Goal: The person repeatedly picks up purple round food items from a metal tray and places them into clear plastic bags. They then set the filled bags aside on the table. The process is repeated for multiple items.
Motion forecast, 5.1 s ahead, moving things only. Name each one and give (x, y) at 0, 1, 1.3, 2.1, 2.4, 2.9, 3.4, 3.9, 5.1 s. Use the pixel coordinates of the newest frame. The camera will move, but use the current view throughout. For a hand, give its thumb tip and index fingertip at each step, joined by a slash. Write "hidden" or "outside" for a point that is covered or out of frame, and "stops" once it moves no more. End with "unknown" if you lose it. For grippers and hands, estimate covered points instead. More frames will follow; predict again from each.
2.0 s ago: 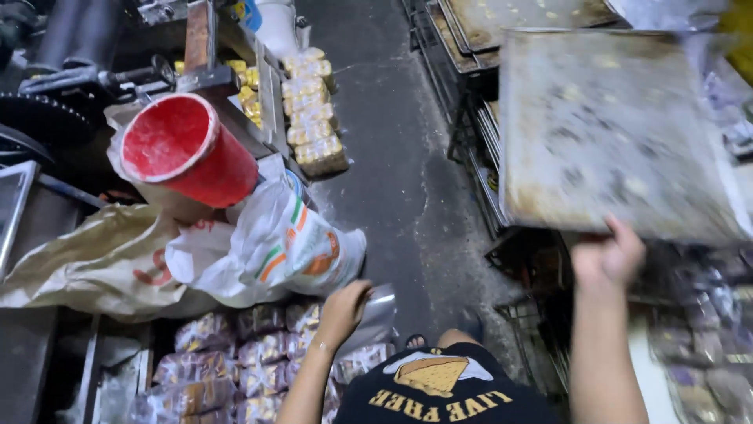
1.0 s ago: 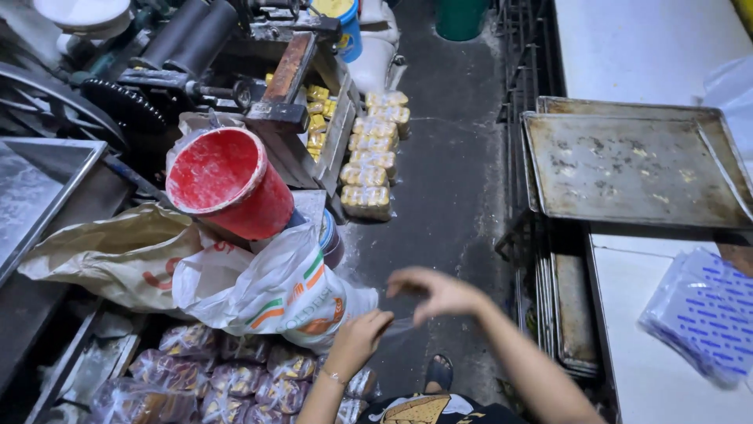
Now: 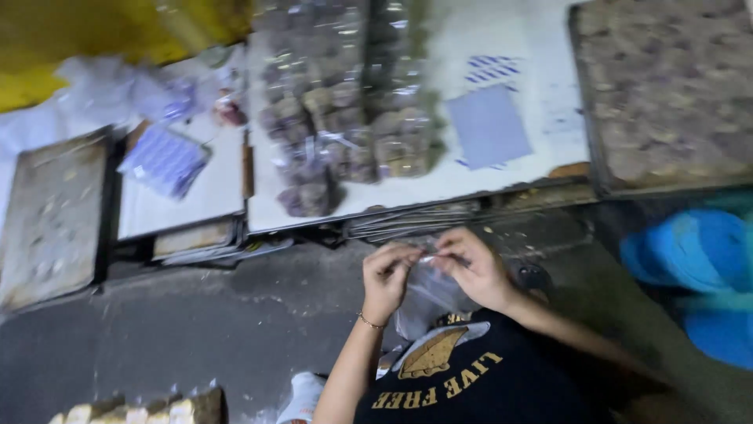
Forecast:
clear plastic pastry bag: (426, 283) (589, 251) (602, 252) (625, 265) (626, 262) (621, 263) (596, 261) (616, 227) (634, 204)
stack of purple round pastries: hidden outside outside outside outside outside outside (656, 144) (674, 136)
left hand: (417, 250)/(425, 250) (555, 249)/(568, 238) (562, 245)/(576, 233) (588, 259)/(597, 246) (592, 262)/(600, 249) (590, 258)/(601, 246) (568, 256)/(581, 246) (595, 219)/(605, 212) (623, 179)/(616, 162)
right hand: (438, 260)/(435, 242) (632, 178)/(643, 156) outside outside outside outside outside (620, 167)/(661, 135) (671, 165)/(659, 123)

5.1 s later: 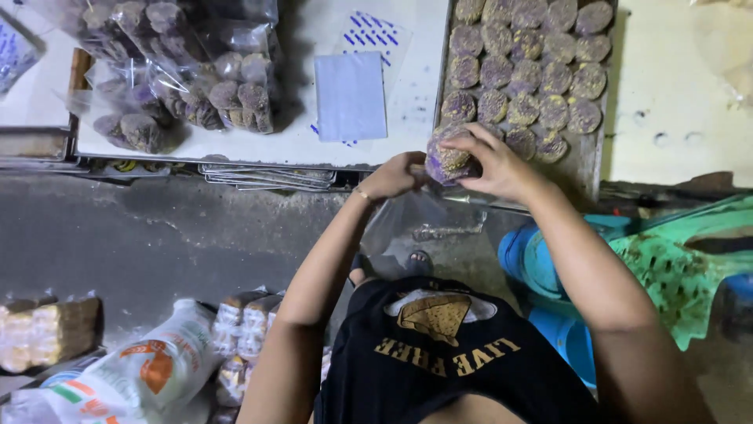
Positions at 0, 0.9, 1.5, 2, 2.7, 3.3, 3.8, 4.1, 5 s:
clear plastic pastry bag: (435, 212) (445, 204) (444, 182) (456, 158) (458, 170) (429, 189) (411, 226) (406, 201) (313, 72)
spare clear plastic bags: (394, 230) (391, 218) (386, 189) (396, 203) (412, 223) (399, 257) (392, 254) (387, 252) (261, 107)
stack of purple round pastries: (449, 157) (438, 177) (449, 182) (453, 179) (459, 174) (426, 188) (394, 224) (399, 203) (302, 51)
left hand: (428, 185)/(437, 167) (419, 182)/(435, 157) (438, 160)/(456, 142) (456, 155)/(457, 130) (497, 208)/(494, 191) (464, 223)/(462, 214) (386, 233)/(406, 213) (382, 210)/(400, 178) (295, 70)/(309, 29)
right hand: (464, 183)/(451, 140) (458, 186)/(422, 167) (456, 181)/(437, 168) (453, 173)/(456, 170) (438, 201)/(442, 203) (429, 230)/(429, 228) (437, 130)/(450, 99) (437, 143)/(433, 102) (340, 92)/(318, 81)

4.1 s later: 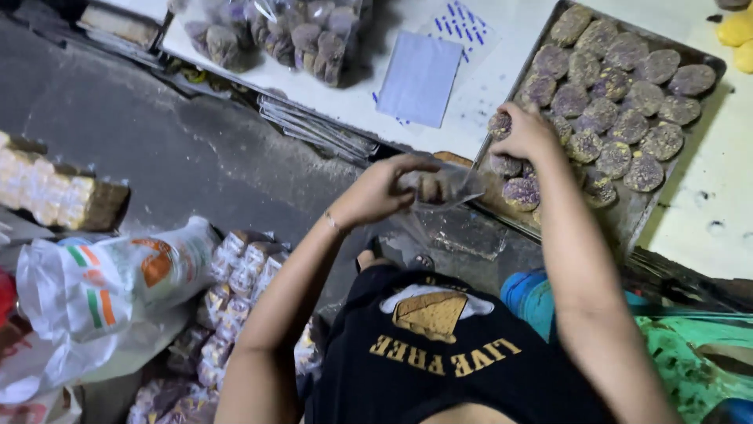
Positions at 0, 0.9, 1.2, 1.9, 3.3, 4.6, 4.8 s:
clear plastic pastry bag: (438, 188) (395, 42) outside (456, 18) (454, 123) (436, 57) (398, 11)
spare clear plastic bags: (402, 230) (337, 57) (315, 0) (388, 29) (398, 155) (389, 84) (364, 35)
stack of purple round pastries: (431, 188) (393, 17) outside (457, 20) (445, 121) (436, 57) (397, 8)
left hand: (413, 189)/(441, 165) (380, 33)/outside outside outside (434, 117)/(464, 102) (430, 39)/(445, 36) outside
right hand: (487, 152)/(498, 112) (413, 70)/(397, 53) outside (465, 21)/(471, 11) (530, 105)/(531, 101) (444, 75)/(456, 52) (418, 6)/(422, 6)

